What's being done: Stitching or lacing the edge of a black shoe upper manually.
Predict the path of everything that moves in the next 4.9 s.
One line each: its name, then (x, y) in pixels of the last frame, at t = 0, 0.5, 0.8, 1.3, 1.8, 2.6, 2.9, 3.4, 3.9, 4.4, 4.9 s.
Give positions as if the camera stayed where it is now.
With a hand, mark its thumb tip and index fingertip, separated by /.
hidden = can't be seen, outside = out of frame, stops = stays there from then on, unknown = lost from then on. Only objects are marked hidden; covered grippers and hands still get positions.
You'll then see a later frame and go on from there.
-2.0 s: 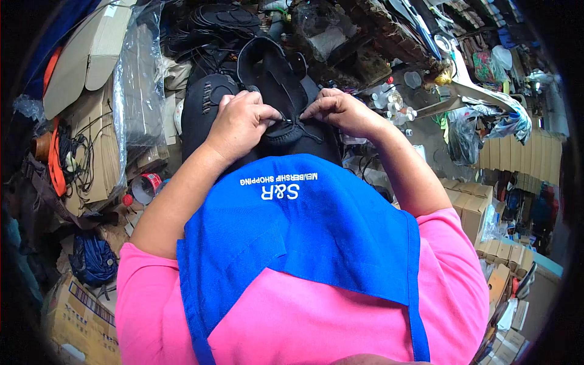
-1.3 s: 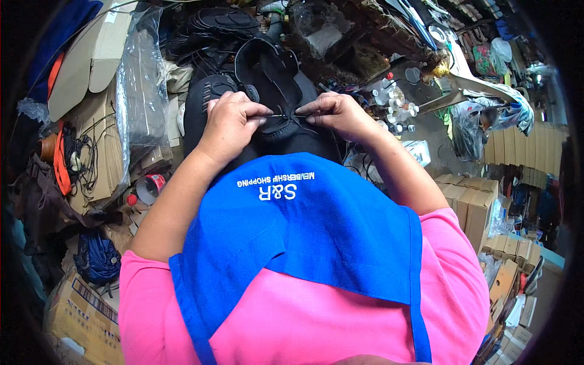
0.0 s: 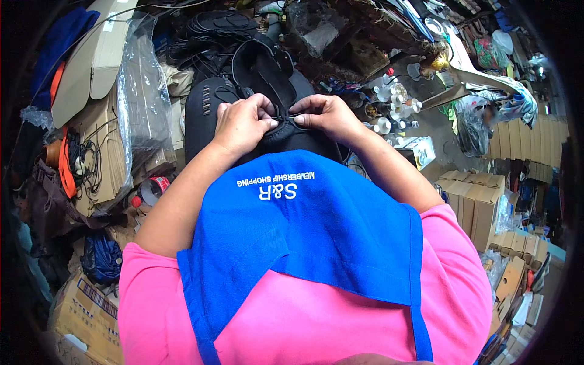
black stitching thread with needles: (287, 118) (288, 119) (292, 113) (300, 119) (303, 109) (284, 120) (278, 113) (282, 114) (291, 111) (291, 113) (289, 118)
left hand: (273, 125)/(269, 116) (272, 118)/(272, 111) (259, 119)/(258, 113) (274, 117)/(272, 111) (274, 117)/(270, 113) (179, 130)/(182, 129) (176, 79)/(188, 83) (202, 111)/(198, 95) (276, 108)/(279, 102) (272, 115)/(288, 107) (277, 115)/(283, 101)
right hand: (296, 121)/(291, 112) (297, 119)/(298, 116) (311, 113)/(312, 110) (317, 126)/(317, 122) (325, 94)/(325, 82) (363, 104)/(362, 103) (360, 46)/(343, 49) (372, 91)/(367, 81) (309, 108)/(301, 102) (306, 119)/(296, 114) (302, 120)/(295, 117)

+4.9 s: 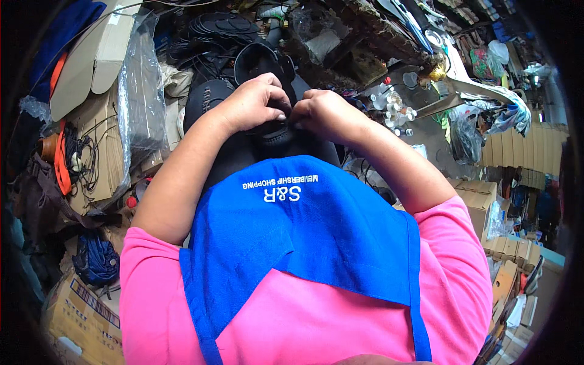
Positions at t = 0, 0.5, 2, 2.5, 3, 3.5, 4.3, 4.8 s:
black leather shoe upper: (267, 89) (265, 92) (262, 90) (274, 87) (283, 85) (282, 85) (277, 88) (283, 95)
black stitching thread with needles: (289, 122) (299, 116) (256, 120) stops
left hand: (278, 119)/(285, 106) (255, 141)/(255, 113) (281, 344)/(276, 296) (303, 361)/(299, 352) (322, 347)/(368, 274) (287, 128)/(295, 102) (264, 139)/(269, 123) (244, 87)/(232, 76)
right hand: (303, 125)/(296, 122) (321, 114)/(321, 118) (282, 110)/(286, 88) (287, 112)/(300, 107) (294, 111)/(310, 110) (289, 117)/(299, 111) (294, 118)/(303, 112) (302, 126)/(310, 119)

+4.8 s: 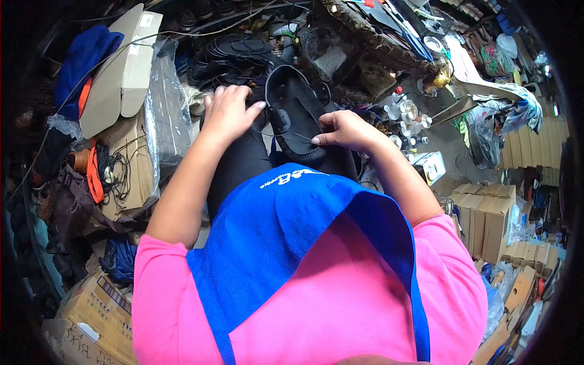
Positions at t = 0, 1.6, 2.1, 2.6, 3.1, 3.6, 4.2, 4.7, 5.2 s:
black leather shoe upper: (296, 114) (282, 131) (282, 131) (282, 131) (280, 117) (288, 117) (285, 119) (285, 109) (288, 108)
black stitching thread with needles: (285, 135) hidden (268, 161) (271, 199) (271, 153) (271, 139) (271, 139) (213, 164) (207, 200)

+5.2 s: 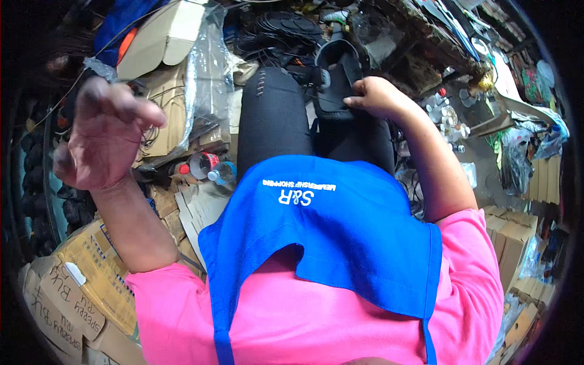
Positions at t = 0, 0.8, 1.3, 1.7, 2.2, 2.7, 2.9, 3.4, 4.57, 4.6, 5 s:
black stitching thread with needles: (246, 109) (346, 106) (362, 107) (360, 109) (357, 106) (359, 107) (358, 108) (355, 109) (344, 100) (345, 102) (349, 107)
left hand: (76, 127)/(107, 105) (353, 96)/(349, 88) (347, 100)/(353, 97) (346, 100)/(354, 98) (347, 101)/(355, 99) (351, 102)/(358, 99) (346, 104)/(356, 99) (343, 105)/(355, 99) (318, 106)/(323, 101) (322, 107)/(328, 101) (320, 105)/(331, 102)
right hand: (346, 105)/(356, 99) (358, 117)/(367, 114) (379, 115)/(373, 105) (377, 116)/(371, 107) (375, 111)/(366, 102) (372, 110)/(364, 103) (371, 111)/(363, 104) (362, 112)/(359, 107) (373, 123)/(356, 110) (374, 121)/(356, 110) (373, 108)/(357, 103)

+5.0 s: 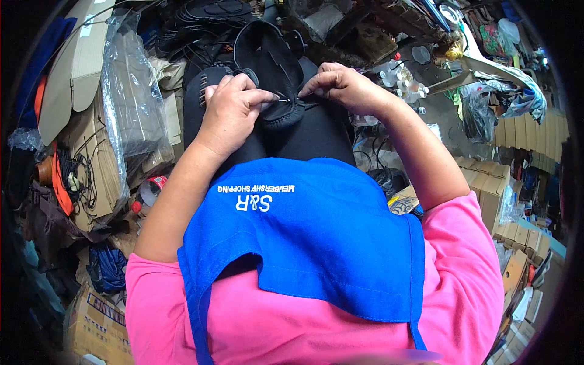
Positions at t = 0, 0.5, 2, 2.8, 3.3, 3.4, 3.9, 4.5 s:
black stitching thread with needles: (294, 100) (293, 100) (289, 100) (309, 102) (311, 93) (301, 94) (286, 100) (296, 88)
left hand: (259, 106)/(271, 99) (267, 99)/(277, 94) (277, 101)/(276, 93) (275, 100)/(274, 95) (273, 101)/(275, 94) (272, 101)/(273, 95) (263, 106)/(270, 100) (258, 99)/(267, 96)
right hand: (322, 95)/(301, 93) (323, 98)/(299, 96) (298, 101)/(302, 95) (331, 115)/(336, 109) (336, 68)/(335, 56) (328, 85)/(325, 76) (316, 101)/(305, 97) (353, 60)/(355, 47)

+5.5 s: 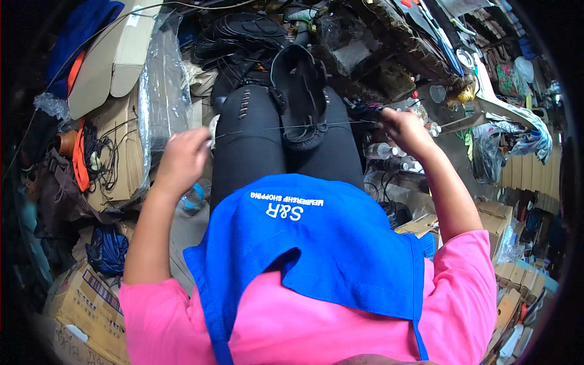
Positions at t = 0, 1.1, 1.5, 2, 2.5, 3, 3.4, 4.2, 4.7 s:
black stitching thread with needles: (306, 126) (323, 116) (323, 125) (323, 126) (319, 120) (328, 133) (327, 132) (317, 128) (339, 140)
left hand: (208, 144)/(212, 138) (302, 117)/(309, 100) (309, 122)/(313, 114) (302, 127)/(319, 120) (305, 122)/(316, 111) (276, 152)/(278, 132) (211, 73)/(222, 99) (306, 120)/(309, 101) (323, 121)/(321, 105)
right hand: (381, 125)/(378, 123) (337, 115)/(333, 105) (333, 124)/(328, 118) (335, 133)/(330, 128) (333, 128)/(324, 125) (345, 136)/(340, 131) (346, 138)/(357, 141) (323, 132)/(329, 120) (356, 153)/(369, 153)

